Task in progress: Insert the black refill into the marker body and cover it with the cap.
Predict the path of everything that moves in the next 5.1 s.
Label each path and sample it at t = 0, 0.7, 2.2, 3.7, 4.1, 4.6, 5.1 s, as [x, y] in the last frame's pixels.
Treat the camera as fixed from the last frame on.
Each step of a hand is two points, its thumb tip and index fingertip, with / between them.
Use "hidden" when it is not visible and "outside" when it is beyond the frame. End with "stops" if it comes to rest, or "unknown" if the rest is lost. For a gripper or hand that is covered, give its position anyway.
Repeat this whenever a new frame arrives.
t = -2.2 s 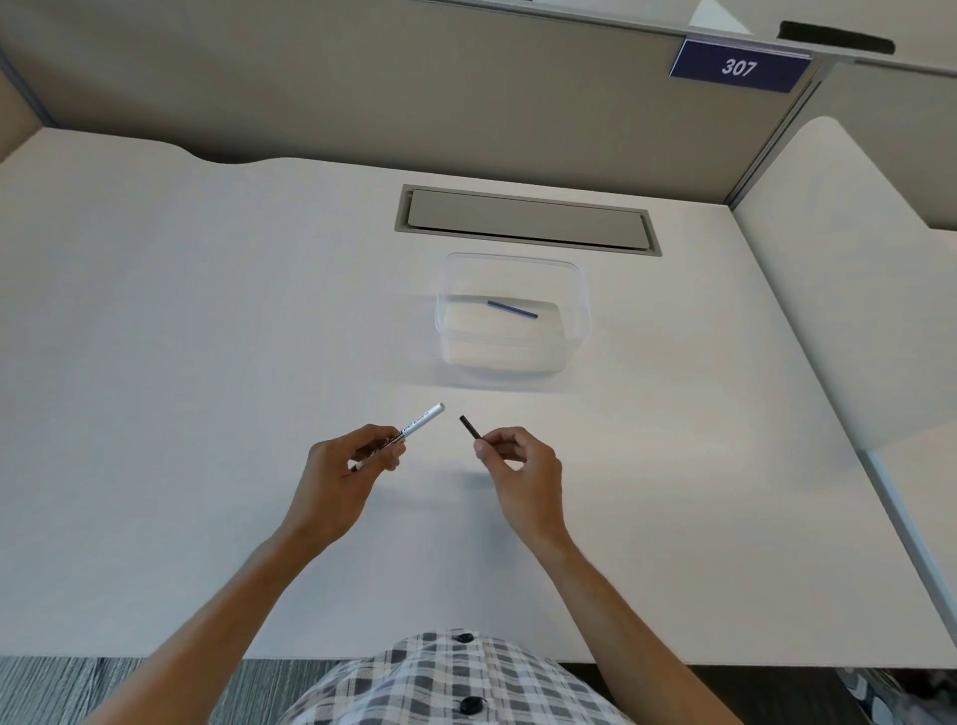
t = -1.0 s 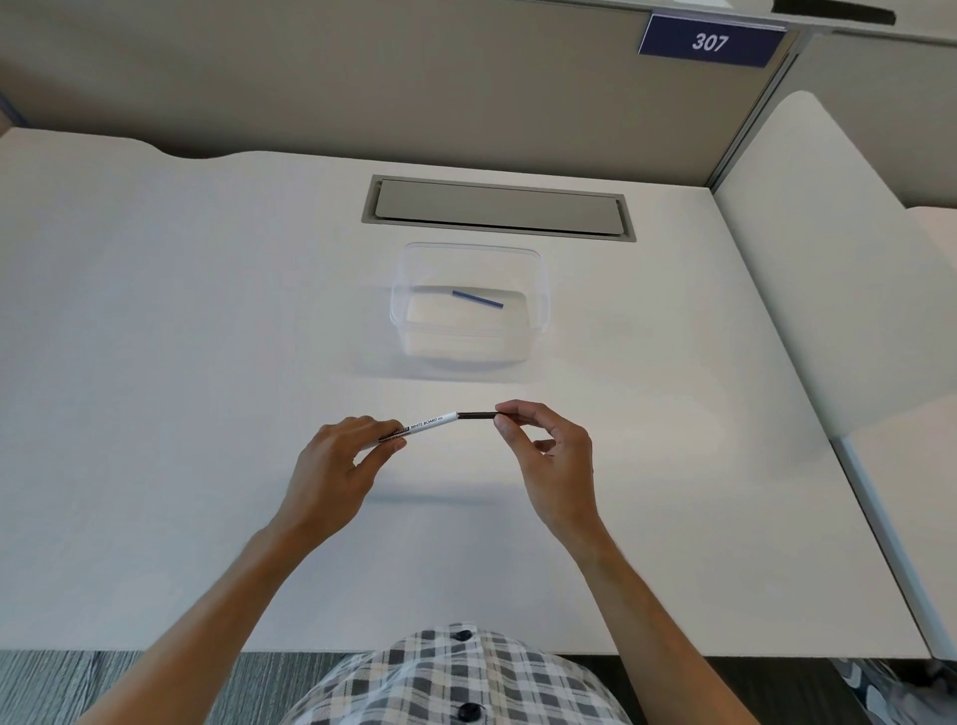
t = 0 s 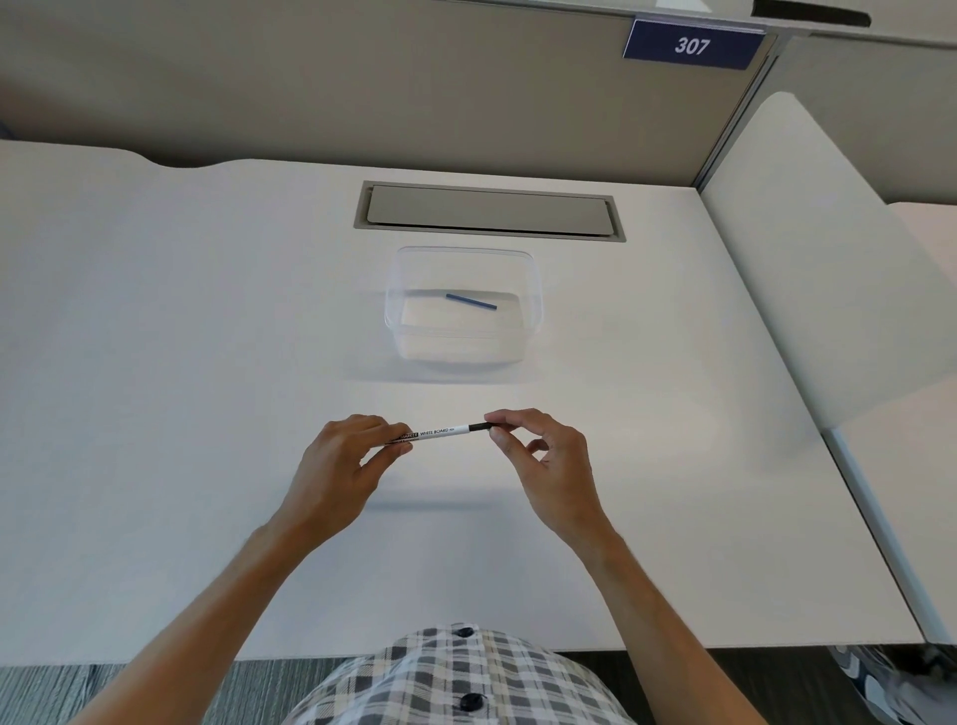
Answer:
black marker refill: [481, 426] [488, 432] [498, 427] [496, 427] [500, 438] [496, 419] [497, 427]
right hand: [496, 430]/[487, 417] [500, 423]/[491, 436] [509, 411]/[496, 433] [505, 423]/[498, 432] [504, 416]/[493, 442] [497, 427]/[491, 420] [505, 411]/[493, 433]

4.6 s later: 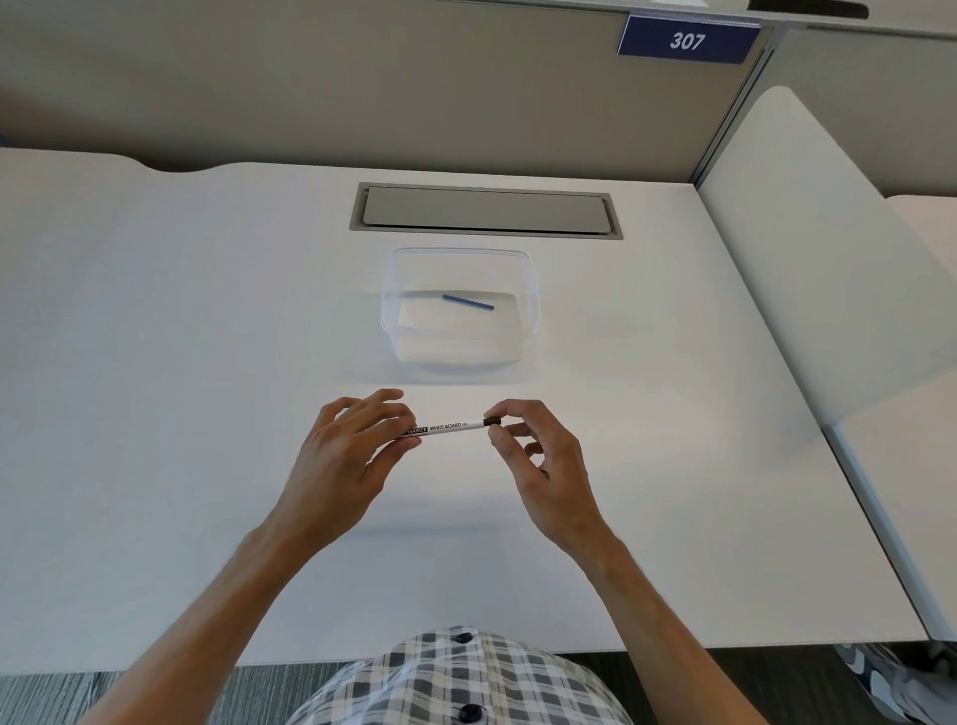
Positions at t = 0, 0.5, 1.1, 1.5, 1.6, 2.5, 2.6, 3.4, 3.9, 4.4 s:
left hand: [408, 435]/[411, 436] [413, 434]/[417, 433] [410, 433]/[414, 434] [416, 437]/[419, 435] [416, 437]/[419, 436] [415, 439]/[414, 435] [417, 439]/[410, 438] [408, 430]/[390, 433] [408, 421]/[393, 423] [409, 422]/[394, 426]
right hand: [494, 430]/[488, 422] [501, 414]/[490, 435] [502, 420]/[494, 424] [504, 407]/[494, 436] [502, 406]/[493, 435] [501, 420]/[501, 442] [499, 421]/[503, 447] [481, 413]/[497, 459] [494, 409]/[491, 423] [487, 409]/[493, 450]

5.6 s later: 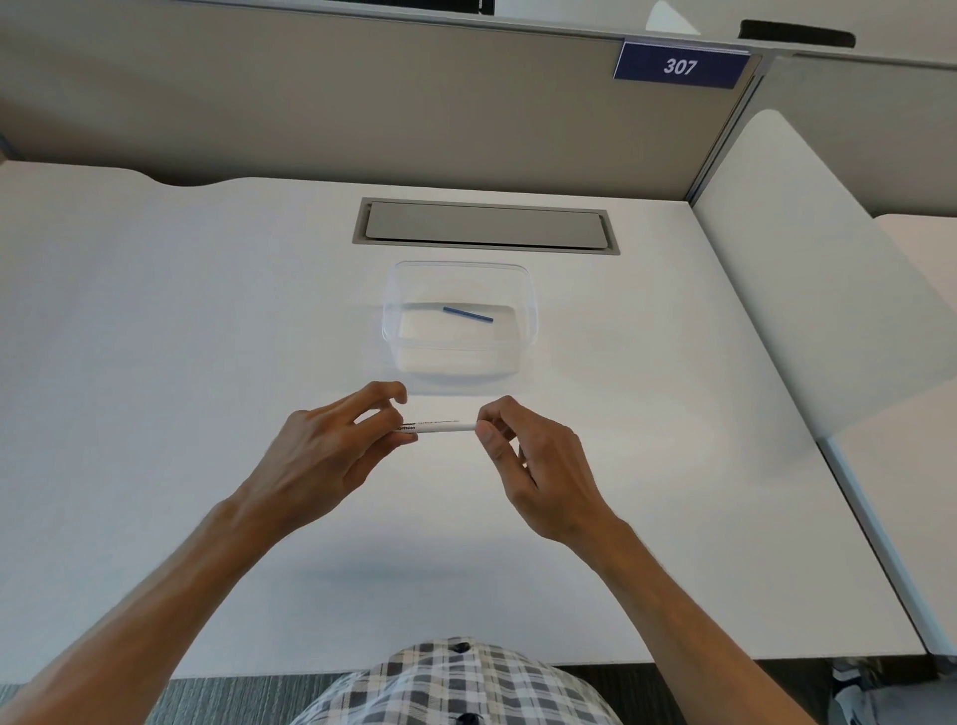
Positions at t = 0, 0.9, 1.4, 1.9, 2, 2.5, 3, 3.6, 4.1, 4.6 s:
white marker with black cap: [423, 428] [422, 429] [425, 430] [425, 432] [426, 429] [426, 424] [431, 415] [431, 418] [433, 420] [445, 415]
left hand: [404, 431]/[392, 433] [404, 430]/[389, 436] [408, 430]/[392, 436] [406, 434]/[393, 437] [407, 431]/[394, 435] [407, 421]/[390, 429] [412, 418]/[396, 420] [415, 427]/[403, 435] [412, 423]/[388, 433] [431, 428]/[427, 430]
right hand: [485, 425]/[486, 438] [480, 417]/[488, 448] [488, 417]/[497, 450] [486, 424]/[493, 461] [487, 424]/[490, 450] [488, 411]/[505, 446] [479, 397]/[495, 442] [498, 397]/[492, 421] [492, 407]/[509, 445] [490, 392]/[487, 400]

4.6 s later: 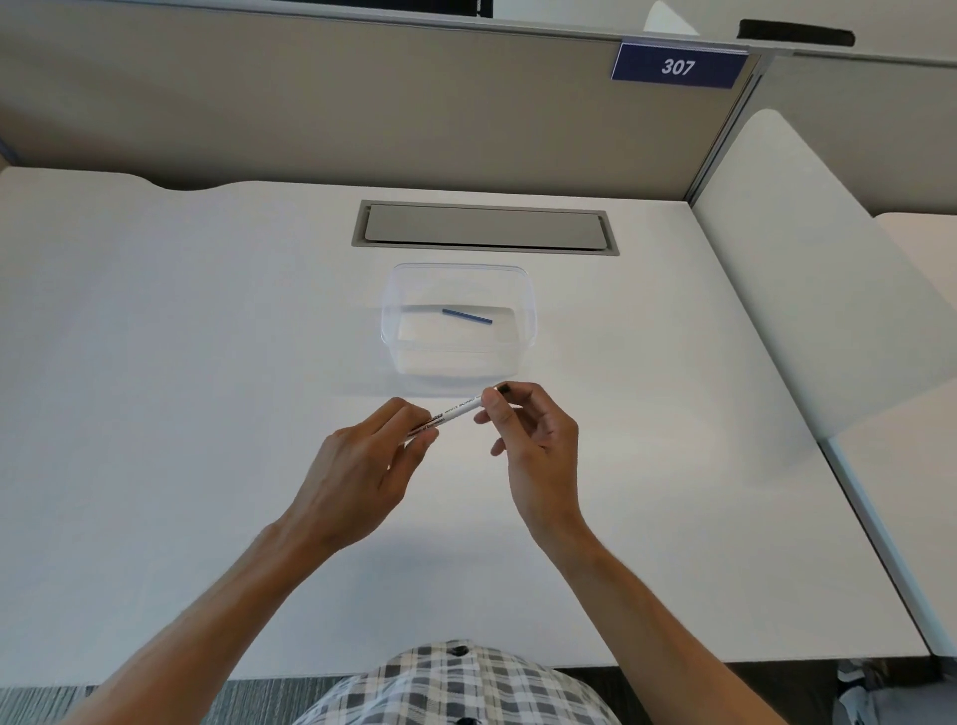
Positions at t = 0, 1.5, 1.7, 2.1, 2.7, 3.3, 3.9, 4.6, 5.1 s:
white marker with black cap: [443, 417] [476, 445] [479, 430] [476, 433] [478, 425] [479, 443] [479, 462] [501, 437] [490, 441]
left hand: [428, 431]/[425, 432] [394, 469]/[373, 437] [380, 469]/[358, 429] stops
right hand: [487, 395]/[484, 402] [479, 399]/[485, 446] [477, 404]/[483, 445] [476, 408]/[484, 446] [476, 403]/[483, 441] [479, 405]/[485, 440] [483, 407]/[495, 439] [517, 408]/[494, 409] [499, 454]/[498, 446]

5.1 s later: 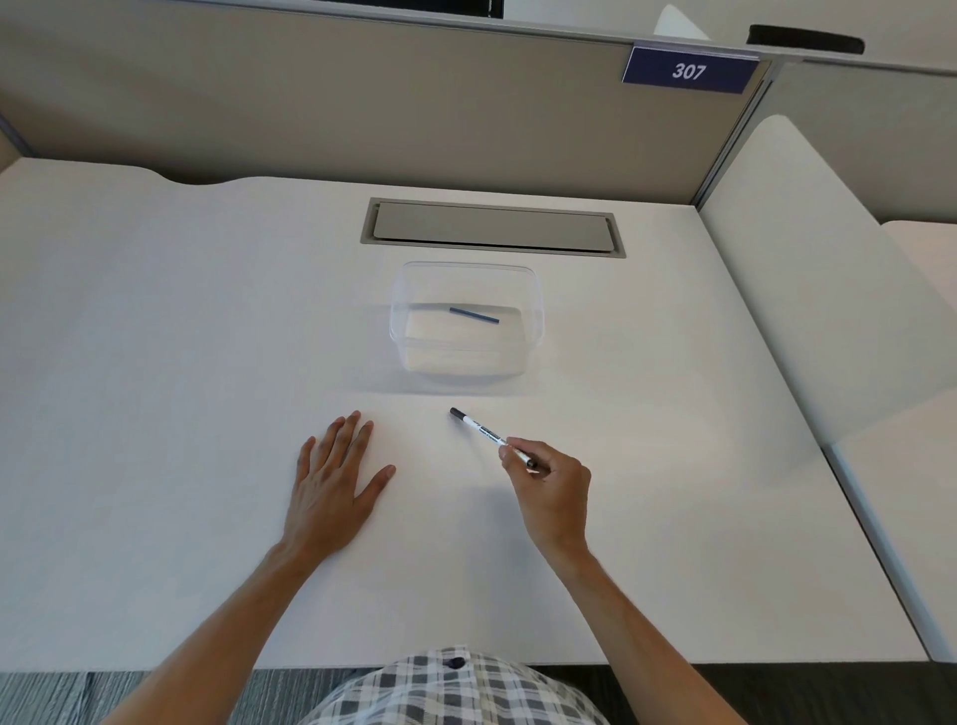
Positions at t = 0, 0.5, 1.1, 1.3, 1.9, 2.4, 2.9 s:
white marker with black cap: [496, 439] [473, 457] [467, 474] [468, 476] [464, 475] stops
right hand: [505, 452]/[504, 445] [481, 476]/[487, 486] [464, 480]/[479, 492] [461, 475]/[480, 483] [457, 463]/[474, 479] [457, 459]/[474, 478] [450, 456]/[473, 483]

